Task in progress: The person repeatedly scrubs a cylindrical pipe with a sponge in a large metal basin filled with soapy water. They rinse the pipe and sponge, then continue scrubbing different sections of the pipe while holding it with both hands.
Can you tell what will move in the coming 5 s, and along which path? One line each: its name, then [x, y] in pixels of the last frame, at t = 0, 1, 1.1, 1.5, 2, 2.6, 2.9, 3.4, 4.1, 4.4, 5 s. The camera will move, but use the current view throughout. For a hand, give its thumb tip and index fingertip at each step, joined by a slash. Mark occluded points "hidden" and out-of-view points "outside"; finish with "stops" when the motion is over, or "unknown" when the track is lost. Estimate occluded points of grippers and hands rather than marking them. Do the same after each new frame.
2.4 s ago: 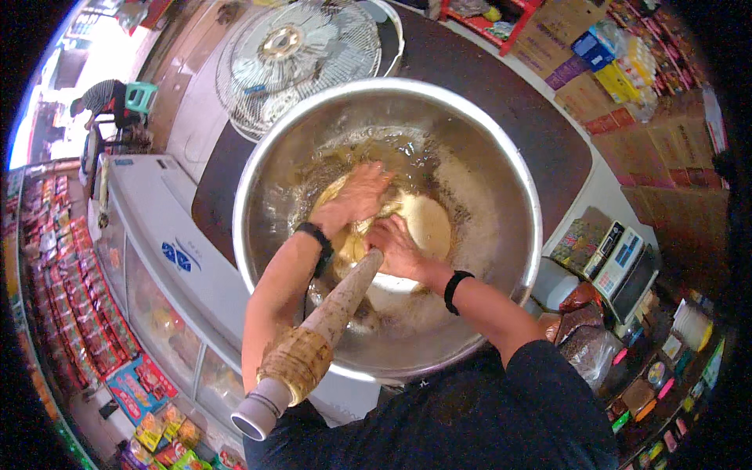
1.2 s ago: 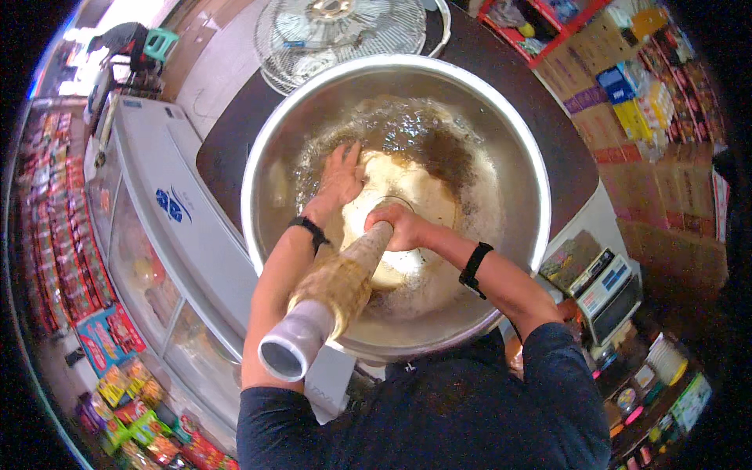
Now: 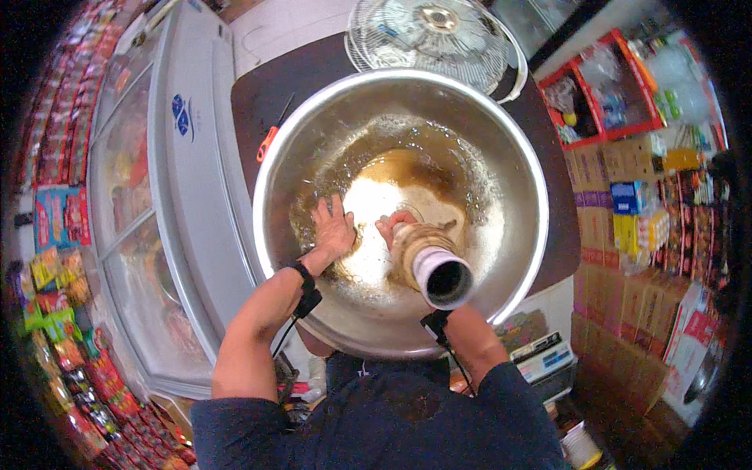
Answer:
white fan stand pipe with round base: [409, 240] [427, 220] [429, 218] [428, 247] [430, 238] [433, 241] [434, 229] [436, 248] [423, 231] [421, 239] [426, 213]
left hand: [350, 212]/[335, 190] [361, 204]/[338, 192] [367, 195]/[345, 181] [425, 174]/[423, 156] [355, 204]/[345, 181] [384, 175]/[383, 154] [355, 228]/[339, 208] [402, 177]/[403, 158] [357, 219]/[338, 202] [399, 172]/[394, 154] [361, 231]/[335, 216]
right hand: [380, 228]/[388, 222] [392, 219]/[402, 221] [393, 214]/[404, 217] [382, 230]/[393, 228] [387, 228]/[396, 228] [392, 228]/[400, 231] [391, 225]/[401, 225] [394, 222]/[405, 226] [387, 220]/[396, 221] [388, 223]/[396, 225] [390, 217]/[399, 216]

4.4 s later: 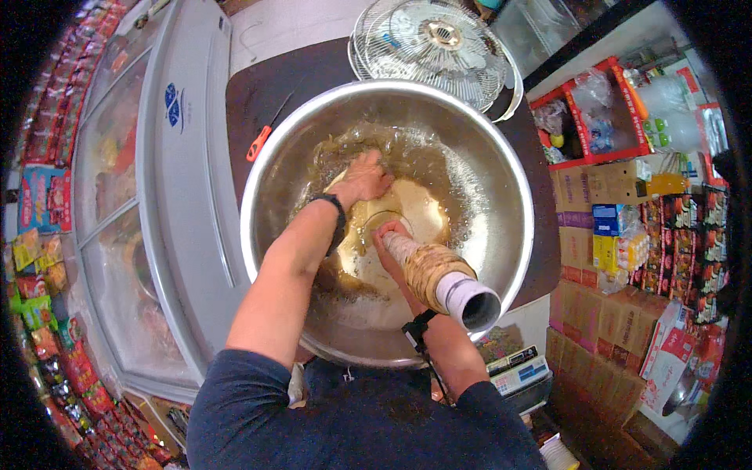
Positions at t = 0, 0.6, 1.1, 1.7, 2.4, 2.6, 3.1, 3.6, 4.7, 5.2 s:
white fan stand pipe with round base: [405, 250] [411, 224] [421, 224] [417, 235] [412, 252] [415, 252] [408, 249] [423, 249] [426, 258] [417, 281]
left hand: [387, 182]/[383, 164] [345, 239]/[320, 221] [364, 186]/[349, 170] [340, 215]/[322, 197] [382, 185]/[373, 163] [379, 184]/[368, 164] [349, 213]/[326, 195] [364, 203]/[351, 177] [347, 228]/[322, 212] [359, 209]/[352, 184]
right hand: [373, 232]/[381, 235] [375, 226]/[384, 226] [380, 212]/[392, 215] [372, 234]/[380, 232] [374, 235]/[384, 235] [373, 249]/[380, 239] [381, 262]/[397, 252] [408, 228]/[424, 232] [432, 244]/[454, 246] [439, 299]/[458, 293]

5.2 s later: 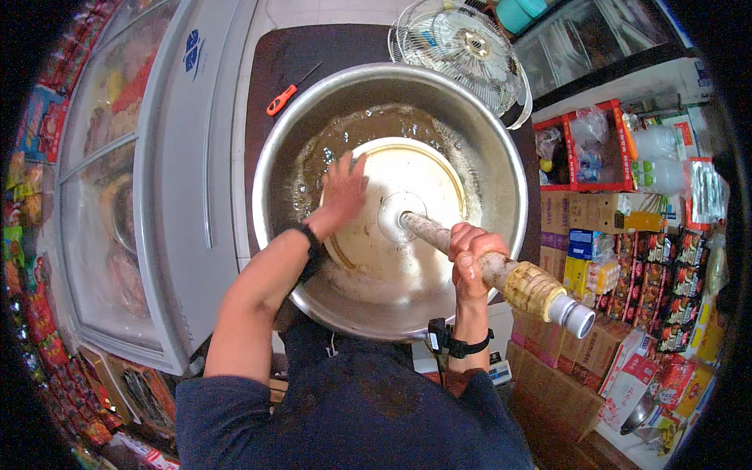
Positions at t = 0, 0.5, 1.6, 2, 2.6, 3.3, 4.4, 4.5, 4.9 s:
white fan stand pipe with round base: [441, 237] [440, 243] [449, 230] [455, 239] [462, 241] [453, 244] [449, 209] [448, 208] [438, 203]
dark gray scouring sponge: hidden hidden hidden [367, 146] [331, 160] [313, 176] [340, 159] [350, 152] [335, 186]
left hand: [366, 182]/[365, 157] [358, 175]/[370, 151] [347, 205]/[348, 178] [370, 153]/[365, 134] [345, 163]/[340, 149] [325, 180]/[322, 168] [347, 164]/[337, 143] [359, 158]/[348, 140] [340, 189]/[340, 176]
right hand: [461, 254]/[474, 255] [445, 267]/[459, 270] [463, 219]/[475, 228] [473, 248]/[484, 260] [478, 264]/[488, 270] [464, 288]/[482, 287] [451, 189]/[467, 195] [448, 188]/[466, 195] [436, 184]/[457, 189]

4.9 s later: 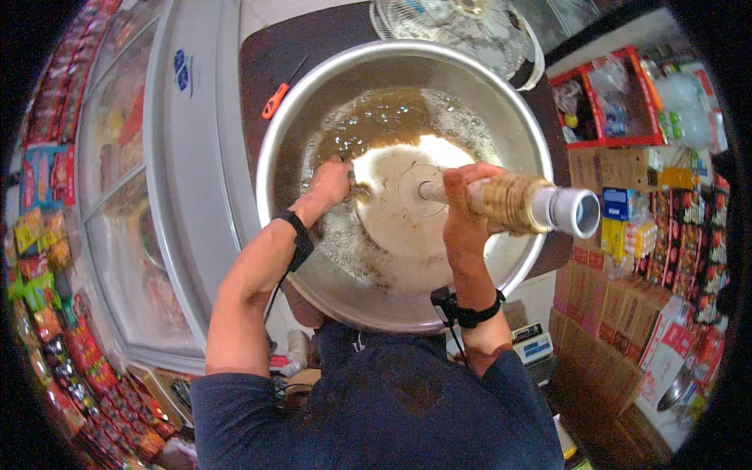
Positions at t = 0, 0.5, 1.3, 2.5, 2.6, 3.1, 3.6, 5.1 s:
white fan stand pipe with round base: [444, 193] [461, 193] [448, 167] [457, 154] [454, 162] [451, 186] [454, 197] [458, 164]
dark gray scouring sponge: [349, 176] [362, 178] [396, 182] [453, 185] [464, 169] [422, 180] [415, 211] hidden
left hand: [354, 179]/[352, 165] [362, 161]/[366, 147] [406, 177]/[402, 159] [438, 152]/[446, 120] [462, 158]/[465, 127] [407, 131]/[404, 107] [415, 178]/[409, 156] [475, 188]/[475, 146]
right hand: [440, 171]/[464, 174] [420, 190]/[436, 190] [441, 192]/[444, 163] [497, 163]/[470, 129] [499, 159]/[472, 124] [453, 195]/[512, 125] [473, 183]/[498, 196] [540, 194]/[545, 191]

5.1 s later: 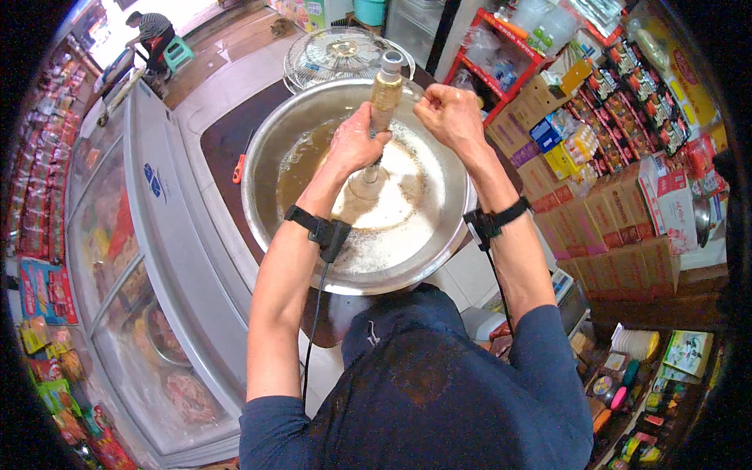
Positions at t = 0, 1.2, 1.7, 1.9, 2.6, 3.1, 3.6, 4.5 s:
orange-handled screwdriver: [242, 161] [242, 161] [242, 161] [242, 161] [242, 161] [248, 171] [220, 174] [279, 137]
strip of yellowish clear tape: hidden hidden [340, 90] [342, 100] [367, 78] [387, 63] [378, 76] [374, 83]
left hand: [387, 136]/[374, 113] [342, 91]/[343, 86] [322, 79]/[324, 77] [330, 80]/[331, 77] [313, 171]/[311, 162] [250, 180]/[241, 171] [216, 180]/[219, 170] [262, 155]/[265, 125]
right hand: [418, 103]/[424, 104] [374, 93]/[359, 83] [359, 116]/[355, 92] [362, 115]/[357, 91] [382, 69]/[365, 70] [392, 90]/[395, 83] [383, 83]/[386, 82] [372, 80]/[367, 82]

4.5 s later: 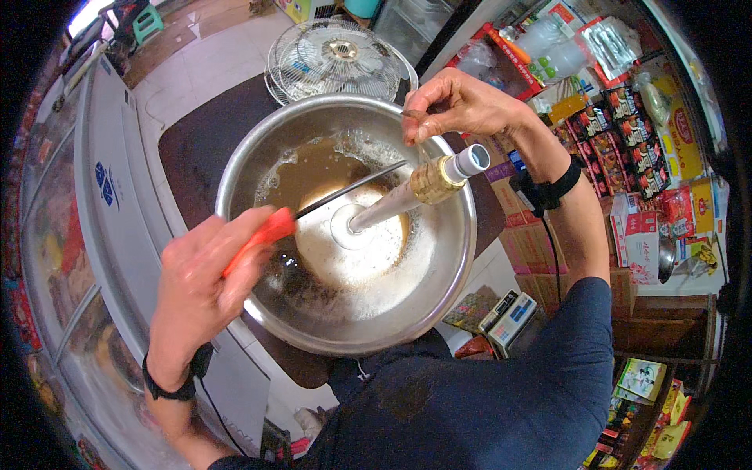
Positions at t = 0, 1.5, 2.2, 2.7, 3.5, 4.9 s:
orange-handled screwdriver: [291, 217] [329, 199] [326, 199] [384, 179] [198, 178] hidden
strip of yellowish clear tape: [419, 143] [426, 138] [422, 131] [460, 188] [488, 236] hidden
left hand: [269, 245]/[274, 203] [294, 231]/[299, 188] [302, 230]/[302, 195] [346, 202]/[348, 178] [199, 186]/[198, 186] [305, 292]/[290, 262]
right hand: [420, 139]/[408, 138] [423, 136]/[418, 134] [422, 128]/[419, 127] [408, 165]/[402, 160] [479, 244]/[477, 249] [401, 229]/[403, 194]

